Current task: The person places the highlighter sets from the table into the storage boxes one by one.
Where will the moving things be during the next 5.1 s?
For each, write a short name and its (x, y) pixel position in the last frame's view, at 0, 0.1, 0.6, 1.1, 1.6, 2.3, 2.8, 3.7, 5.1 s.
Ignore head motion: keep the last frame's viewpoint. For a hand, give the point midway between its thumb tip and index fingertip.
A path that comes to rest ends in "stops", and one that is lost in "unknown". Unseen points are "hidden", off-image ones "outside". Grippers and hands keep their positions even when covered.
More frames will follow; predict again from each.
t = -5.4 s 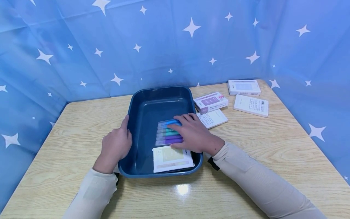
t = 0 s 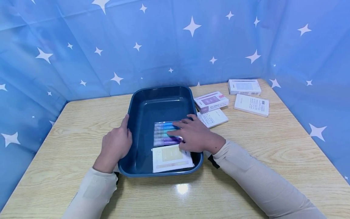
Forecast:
right hand: (177, 138) (177, 138) (177, 133) (193, 127) (207, 119) (217, 113) (224, 110) (234, 107) (236, 115)

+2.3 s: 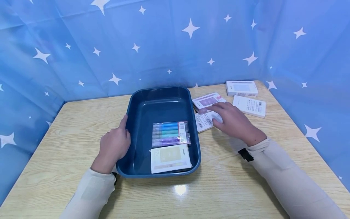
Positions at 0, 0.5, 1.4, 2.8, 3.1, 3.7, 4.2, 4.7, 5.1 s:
flat white highlighter box with barcode: (249, 106) (249, 106) (249, 106) (247, 108) (247, 108) (244, 110) (240, 112) stops
right hand: (215, 114) (222, 111) (232, 108) (233, 116) (233, 117) (232, 118) (238, 113) (240, 114) (241, 115)

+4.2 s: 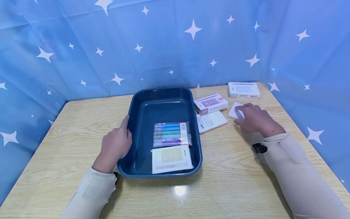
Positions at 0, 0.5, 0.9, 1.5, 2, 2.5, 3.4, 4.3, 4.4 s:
flat white highlighter box with barcode: (242, 114) (241, 114) (240, 114) (239, 116) (239, 116) (238, 117) (235, 111) (228, 108) (227, 108)
right hand: (240, 115) (242, 116) (243, 116) (241, 116) (241, 116) (241, 116) (238, 110) (231, 108) (230, 108)

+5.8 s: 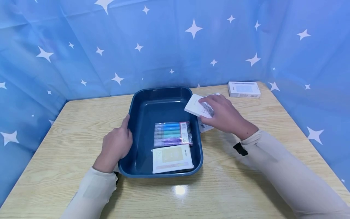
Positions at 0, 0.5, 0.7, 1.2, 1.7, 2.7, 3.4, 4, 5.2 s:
flat white highlighter box with barcode: (200, 108) (192, 107) (190, 108) (184, 107) (178, 108) (170, 109) (170, 111) stops
right hand: (205, 109) (196, 109) (194, 109) (188, 108) (182, 110) (173, 110) (173, 114) stops

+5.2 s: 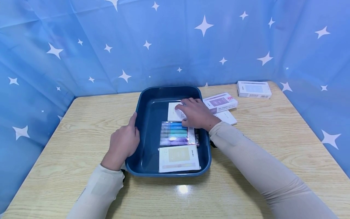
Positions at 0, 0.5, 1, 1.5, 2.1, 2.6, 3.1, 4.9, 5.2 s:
flat white highlighter box with barcode: (226, 118) (226, 118) (226, 118) (226, 118) (226, 118) (226, 118) (226, 118) (216, 123) (216, 123)
right hand: (182, 115) (182, 115) (182, 116) (183, 117) (183, 111) (195, 104) (211, 103) (217, 117) (217, 122)

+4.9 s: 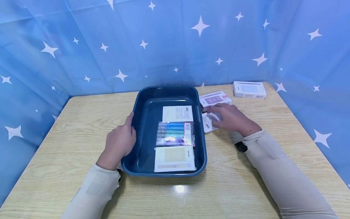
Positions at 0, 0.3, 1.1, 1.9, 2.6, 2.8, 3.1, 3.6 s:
right hand: (213, 117) (214, 122) (213, 125) stops

